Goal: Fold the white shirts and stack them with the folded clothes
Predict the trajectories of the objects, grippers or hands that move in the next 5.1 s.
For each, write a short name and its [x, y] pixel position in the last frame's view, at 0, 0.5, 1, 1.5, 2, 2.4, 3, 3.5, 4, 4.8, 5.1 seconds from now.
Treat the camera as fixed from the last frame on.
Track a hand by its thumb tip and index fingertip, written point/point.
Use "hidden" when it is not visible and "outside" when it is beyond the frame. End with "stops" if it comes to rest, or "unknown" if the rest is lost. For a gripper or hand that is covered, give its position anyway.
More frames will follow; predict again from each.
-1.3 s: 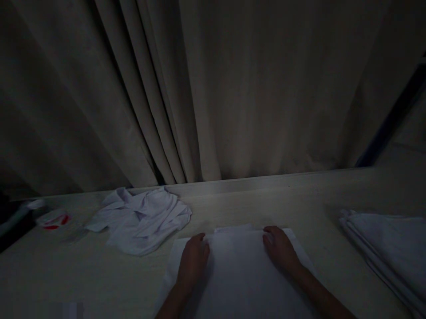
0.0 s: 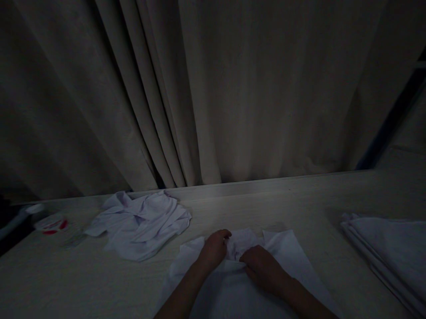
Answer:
white collared shirt: [238, 285] [238, 286] [233, 277] [237, 278] [236, 275] [238, 272] [238, 261] [232, 257] [234, 255] [234, 261] [233, 267]
left hand: [223, 244]/[231, 236] [230, 240]/[240, 235] [199, 242]/[200, 238] [185, 248]/[183, 251] [195, 248]/[195, 239] [192, 237]/[188, 247] [196, 229]/[197, 230] [212, 229]/[212, 228] [209, 221]/[209, 222] [227, 240]/[222, 226] [227, 244]/[222, 228]
right hand: [249, 268]/[241, 265] [245, 262]/[236, 259] [261, 233]/[258, 227] [281, 241]/[278, 233] [278, 243]/[274, 229] [281, 230]/[283, 235] [273, 220]/[271, 222] [246, 224]/[245, 221] [251, 216]/[250, 219] [240, 232]/[242, 223] [240, 236]/[242, 224]

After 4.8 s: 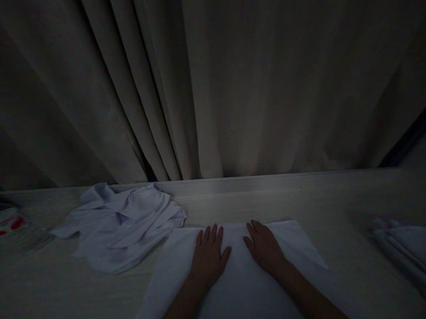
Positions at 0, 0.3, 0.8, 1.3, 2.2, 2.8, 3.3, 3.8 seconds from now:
white collared shirt: [238, 276] [238, 286] outside outside outside outside outside outside
left hand: [230, 248]/[223, 229] [229, 253]/[223, 232] outside/[223, 280] [174, 293]/[181, 274] [167, 268]/[170, 270] [187, 281]/[189, 262] [191, 314]/[184, 279] outside
right hand: [246, 238]/[247, 226] [246, 244]/[248, 227] [255, 301]/[256, 268] [287, 266]/[284, 247] [303, 249]/[302, 256] [277, 263]/[271, 249] [270, 307]/[267, 268] outside

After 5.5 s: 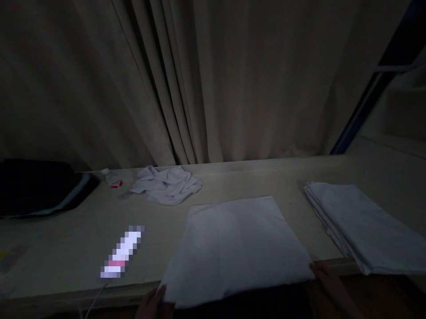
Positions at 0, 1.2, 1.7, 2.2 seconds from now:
white collared shirt: [236, 248] [233, 247] [235, 225] [233, 205]
left hand: [165, 284]/[166, 286] [164, 265]/[164, 260] [210, 232]/[207, 221] [213, 200]/[210, 193]
right hand: [311, 264]/[311, 268] [227, 251]/[222, 242] [265, 223]/[267, 214] [257, 196]/[259, 191]

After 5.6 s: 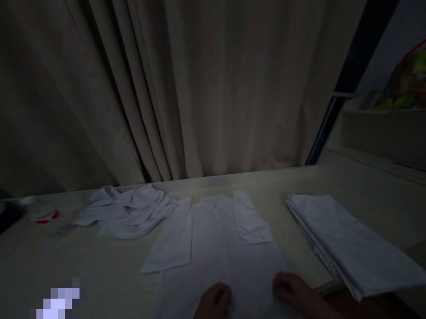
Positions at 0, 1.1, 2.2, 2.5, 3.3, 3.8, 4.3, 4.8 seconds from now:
white collared shirt: [220, 257] [216, 242] [218, 241] [218, 244] [220, 245] [220, 249] [222, 255] [222, 261]
right hand: [277, 290]/[277, 293] [273, 233]/[271, 236] [273, 233]/[270, 235] [278, 244]/[277, 248] [278, 248]/[278, 253] [282, 264]/[285, 268] [287, 279]/[286, 282] [294, 297]/[292, 299]

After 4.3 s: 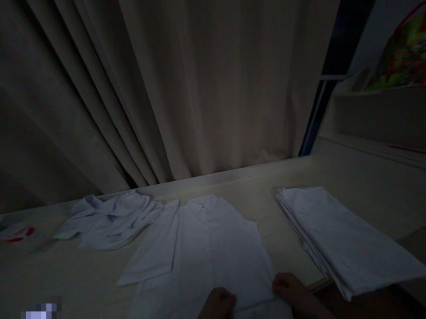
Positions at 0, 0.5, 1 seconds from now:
white collared shirt: [203, 261] [203, 268] [202, 275]
left hand: [234, 291]/[230, 298] [234, 305]/[232, 313] [241, 311]/outside
right hand: [271, 284]/[271, 286] [278, 303]/[277, 304] [282, 314]/[278, 310]

